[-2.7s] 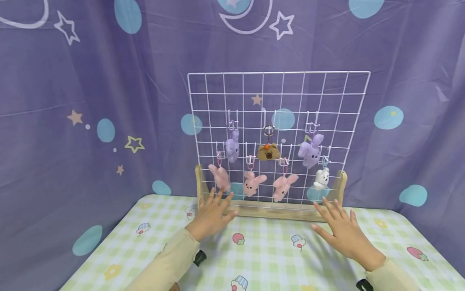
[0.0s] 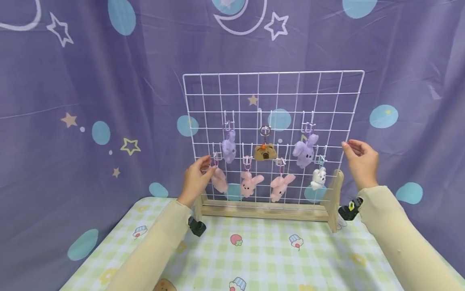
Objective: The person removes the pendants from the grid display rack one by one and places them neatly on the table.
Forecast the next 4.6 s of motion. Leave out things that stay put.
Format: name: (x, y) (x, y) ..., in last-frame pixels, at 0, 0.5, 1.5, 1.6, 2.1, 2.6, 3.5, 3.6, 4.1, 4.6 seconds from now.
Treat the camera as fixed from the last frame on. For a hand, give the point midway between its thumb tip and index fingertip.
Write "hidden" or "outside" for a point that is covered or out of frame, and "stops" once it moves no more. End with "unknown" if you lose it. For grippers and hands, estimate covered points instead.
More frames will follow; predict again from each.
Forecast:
pink plush bunny keychain: (219, 180) (220, 180) (220, 179) (220, 179) (218, 180) (216, 178) (231, 198) (236, 201) (248, 215) (260, 230)
left hand: (208, 161) (208, 159) (210, 157) (210, 156) (207, 155) (206, 153) (227, 169) (230, 173) (243, 186) (258, 202)

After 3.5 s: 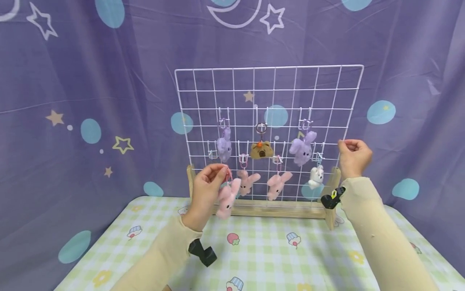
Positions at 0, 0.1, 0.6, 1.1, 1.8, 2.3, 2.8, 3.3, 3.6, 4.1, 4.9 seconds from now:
pink plush bunny keychain: (227, 199) (232, 202) (244, 216) (256, 231) (274, 268) (276, 275) (272, 270) (267, 267) (266, 266) (265, 265) (262, 265)
left hand: (222, 168) (225, 172) (239, 186) (254, 202) (277, 234) (280, 241) (274, 234) (265, 230) (261, 229) (254, 230) (248, 232)

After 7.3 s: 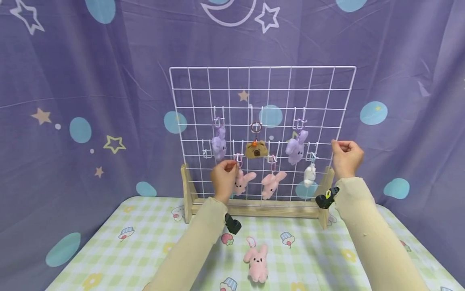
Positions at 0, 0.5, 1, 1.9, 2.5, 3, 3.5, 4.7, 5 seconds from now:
pink plush bunny keychain: (242, 182) (240, 183) (240, 184) (236, 199) (228, 228) (227, 247) (229, 268) (233, 272) (233, 271)
left hand: (232, 162) (231, 160) (231, 157) (228, 174) (223, 199) (222, 219) (225, 238) (230, 237) (231, 234)

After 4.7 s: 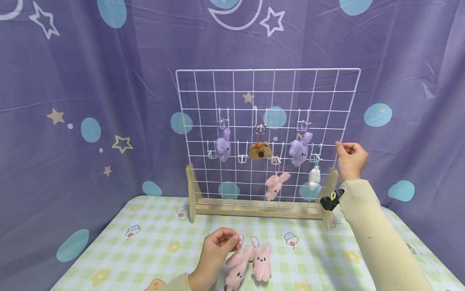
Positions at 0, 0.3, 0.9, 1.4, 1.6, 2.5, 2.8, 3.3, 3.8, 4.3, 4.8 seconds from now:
pink plush bunny keychain: (236, 270) (236, 269) (236, 266) (236, 262) (235, 260) (231, 255) stops
left hand: (234, 236) (235, 233) (234, 228) (234, 223) (234, 221) (228, 222) (224, 224) (221, 223) (218, 208) (209, 171) (210, 146)

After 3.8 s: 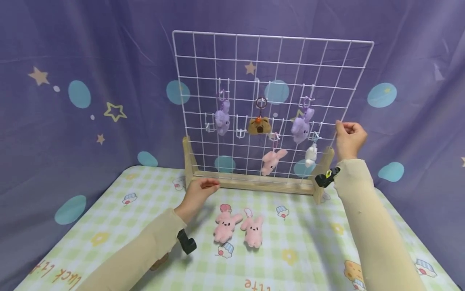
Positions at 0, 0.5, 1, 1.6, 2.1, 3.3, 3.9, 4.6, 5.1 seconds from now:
purple plush bunny keychain: (222, 120) (222, 120) (222, 120) (222, 120) (222, 120) (220, 121) (218, 119) (217, 120) (228, 136)
left hand: (214, 184) (207, 147) (209, 122) (209, 105) (210, 101) (210, 98) (208, 96) (206, 97) (218, 112)

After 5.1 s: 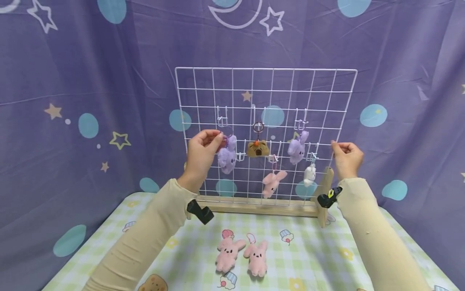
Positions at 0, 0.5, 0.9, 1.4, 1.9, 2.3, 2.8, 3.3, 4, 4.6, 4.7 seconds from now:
purple plush bunny keychain: (227, 157) (248, 179) (259, 195) (275, 216) (286, 236) (293, 253) (297, 271) (298, 272) (294, 265) (289, 261) (288, 261)
left hand: (218, 135) (239, 156) (251, 172) (266, 192) (279, 213) (286, 229) (292, 244) (291, 244) (287, 237) (282, 231) (281, 231)

